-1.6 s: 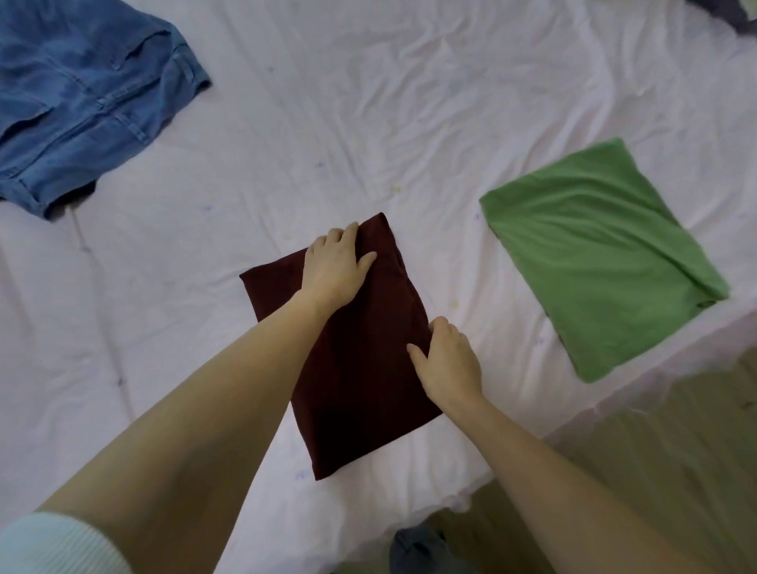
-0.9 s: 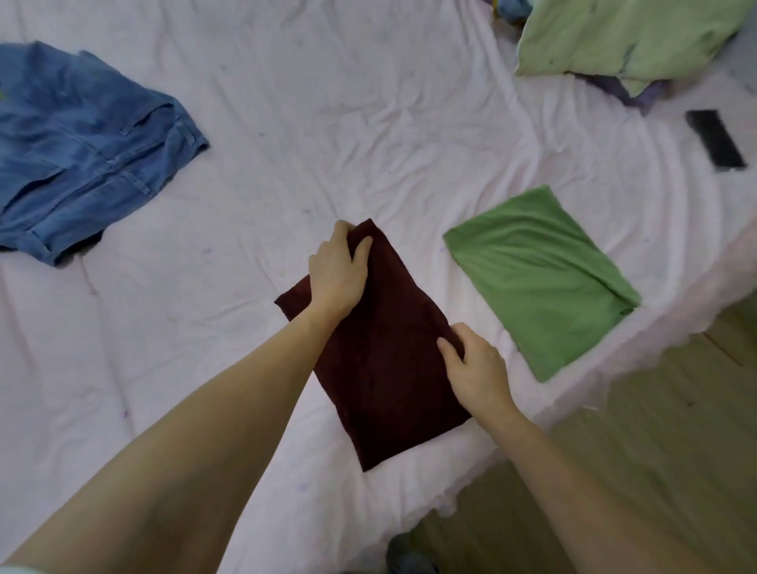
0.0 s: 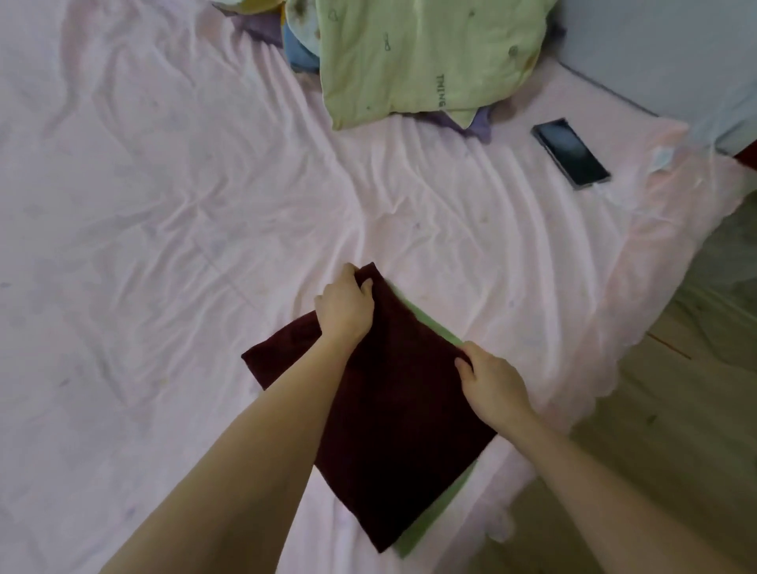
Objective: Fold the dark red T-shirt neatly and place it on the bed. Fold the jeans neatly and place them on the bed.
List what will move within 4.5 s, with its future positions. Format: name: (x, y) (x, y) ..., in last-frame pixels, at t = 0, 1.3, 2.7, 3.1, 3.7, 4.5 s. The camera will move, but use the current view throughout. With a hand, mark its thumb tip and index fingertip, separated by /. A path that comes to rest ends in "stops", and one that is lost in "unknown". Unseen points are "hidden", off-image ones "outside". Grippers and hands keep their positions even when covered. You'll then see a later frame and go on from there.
dark red T-shirt: (390, 408) (391, 372) (339, 388) stops
left hand: (364, 277)/(357, 280) (269, 361)/(263, 356) outside unknown
right hand: (458, 356)/(457, 354) (396, 486)/(387, 453) outside unknown

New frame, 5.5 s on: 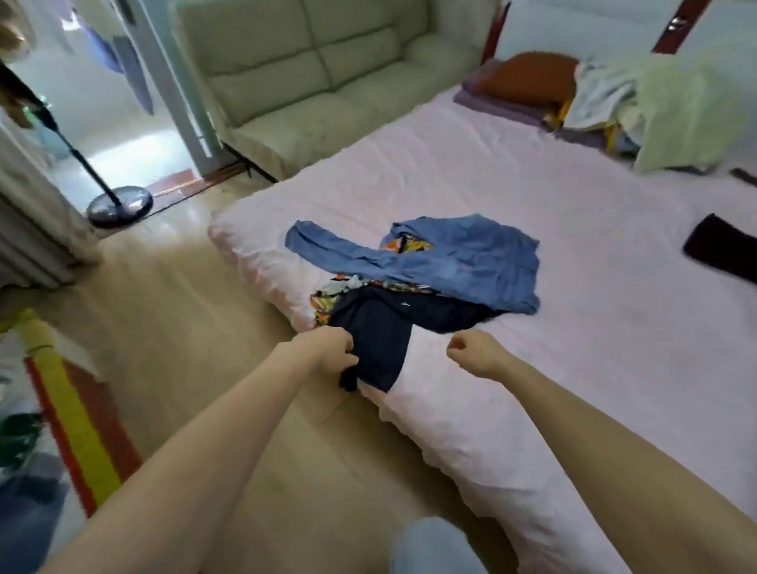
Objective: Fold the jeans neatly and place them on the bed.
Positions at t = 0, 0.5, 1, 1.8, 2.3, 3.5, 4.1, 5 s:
blue jeans: (455, 263) (455, 263) (441, 274) (432, 268) (441, 323) (441, 380) outside (453, 501)
left hand: (357, 359)/(347, 360) (428, 283)/(426, 282) (426, 272)/(427, 274) (473, 147)/(469, 162) (457, 245)/(458, 272) (509, 364)/(580, 313) outside (471, 430)/(479, 424)
right hand: (455, 350)/(454, 360) (497, 295)/(495, 295) (494, 284)/(492, 284) (467, 204)/(478, 211) (512, 327)/(506, 321) (586, 378)/(567, 388) outside outside

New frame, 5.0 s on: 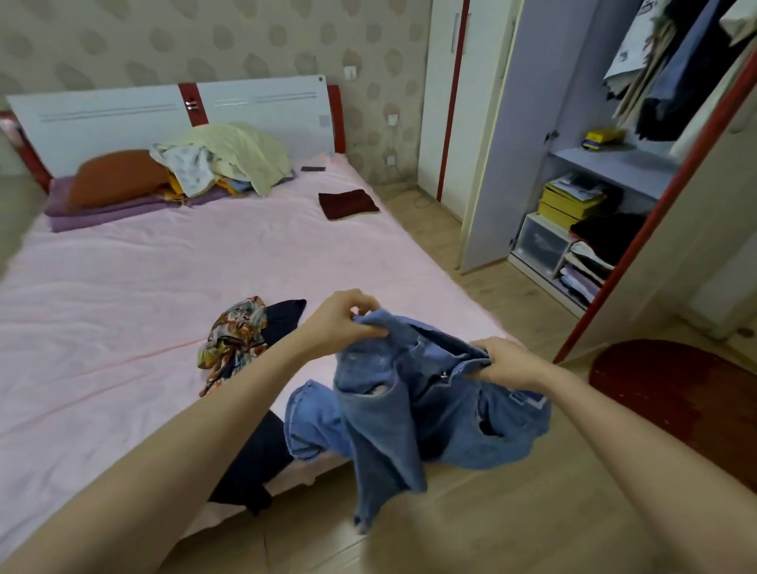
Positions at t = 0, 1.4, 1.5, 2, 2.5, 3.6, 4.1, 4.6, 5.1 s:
blue jeans: (408, 396) (623, 479) (604, 477) (518, 451) (518, 457) (512, 439) (517, 449) (518, 443) (521, 453)
left hand: (385, 329)/(384, 324) (555, 360)/(555, 363) (538, 359)/(540, 362) (498, 378)/(462, 375) (480, 372)/(452, 373) (438, 353)/(449, 354) (468, 368)/(453, 359) (474, 383)/(442, 378) (471, 383)/(520, 381)
right hand: (465, 373)/(474, 373) outside/(755, 514) (739, 492)/(728, 486) (618, 437)/(640, 430) (645, 437)/(632, 440) (593, 418)/(610, 421) (628, 423)/(613, 426) (620, 429)/(627, 436) (599, 432)/(624, 442)

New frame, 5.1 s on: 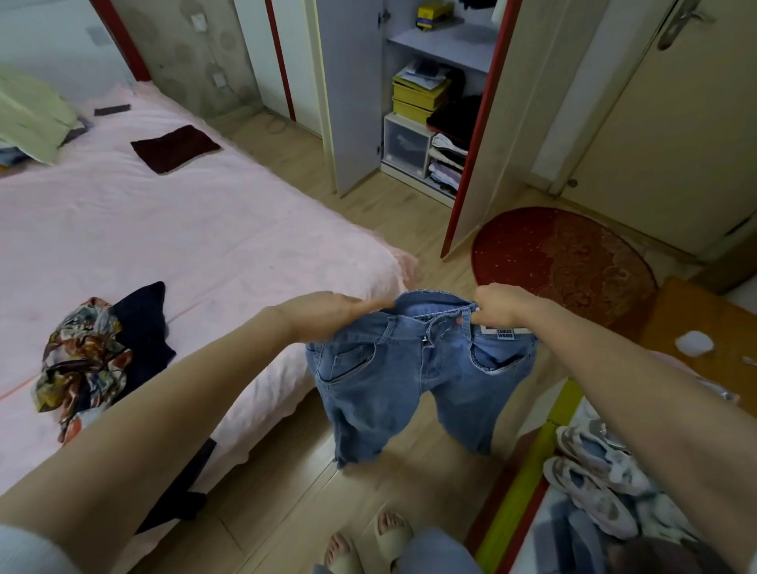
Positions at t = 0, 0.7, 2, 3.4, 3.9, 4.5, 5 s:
blue jeans: (408, 367) (398, 352) (370, 384) (319, 390) (311, 358) (303, 311) (303, 316)
left hand: (345, 320)/(390, 301) (372, 312)/(400, 283) (392, 336)/(384, 315) (291, 335)/(314, 317) (261, 267)/(264, 271) (218, 198)/(202, 211) (203, 241)/(190, 230)
right hand: (469, 319)/(489, 321) (446, 295)/(442, 308) (386, 298)/(369, 302) (369, 366)/(363, 348) (344, 283)/(334, 245) (303, 204)/(301, 185) (302, 197)/(296, 201)

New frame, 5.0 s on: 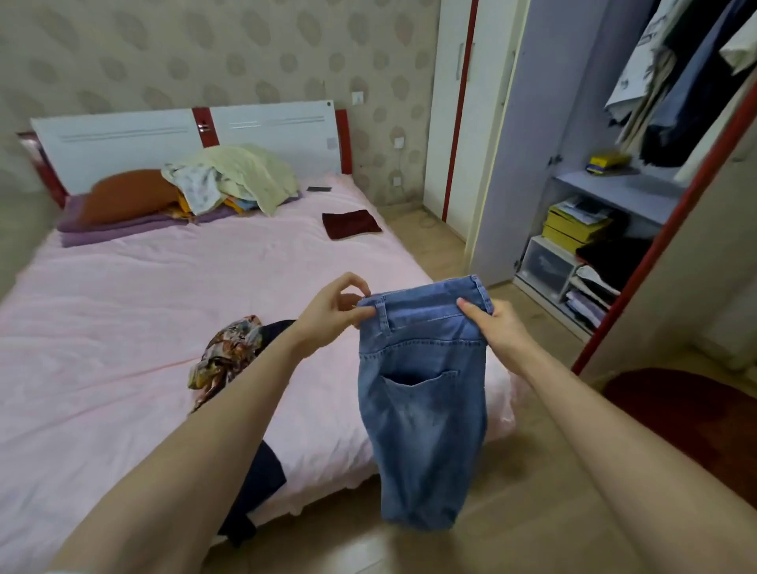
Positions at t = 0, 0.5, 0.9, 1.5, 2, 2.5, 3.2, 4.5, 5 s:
blue jeans: (423, 402) (403, 382) (357, 299) (364, 283) (374, 293) (369, 326) (318, 377) (341, 428) (337, 352)
left hand: (372, 313)/(367, 303) (372, 259)/(377, 254) (347, 215)/(337, 223) (359, 232)/(346, 224) (365, 232)/(370, 224) (345, 249)/(348, 238) (245, 323)/(250, 303) (272, 361)/(258, 358) (321, 261)/(300, 234)
right hand: (456, 302)/(450, 304) (428, 259)/(427, 259) (370, 241)/(374, 232) (357, 241)/(367, 240) (408, 295)/(402, 313) (394, 319)/(384, 333) (367, 358)/(361, 365) (435, 427)/(430, 426) (396, 324)/(402, 328)

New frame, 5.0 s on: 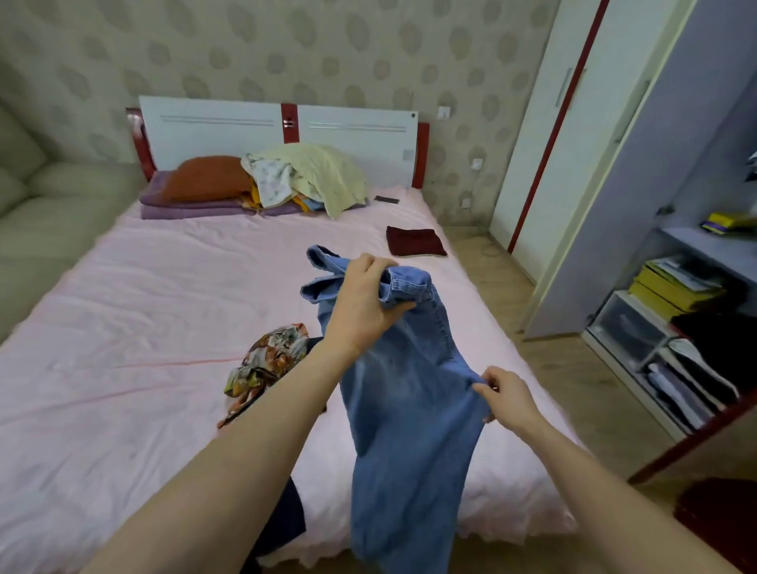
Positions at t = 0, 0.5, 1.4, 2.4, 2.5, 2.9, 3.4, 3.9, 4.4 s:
blue jeans: (408, 414) (423, 331) (393, 345) (381, 339) (383, 344) (387, 348) (391, 362) (394, 375) (397, 389)
left hand: (413, 302)/(395, 264) (407, 262)/(408, 250) (390, 299)/(382, 281) (357, 290)/(353, 294) (358, 290)/(352, 293) (363, 324)/(349, 321) (357, 342)/(351, 347) (373, 384)/(363, 390) (373, 431)/(368, 433)
right hand: (480, 388)/(488, 396) (445, 314)/(449, 315) (415, 325)/(413, 324) (384, 291)/(388, 296) (383, 291)/(389, 293) (409, 336)/(415, 331) (425, 333)/(426, 334) (419, 386)/(423, 388) (431, 431)/(437, 414)

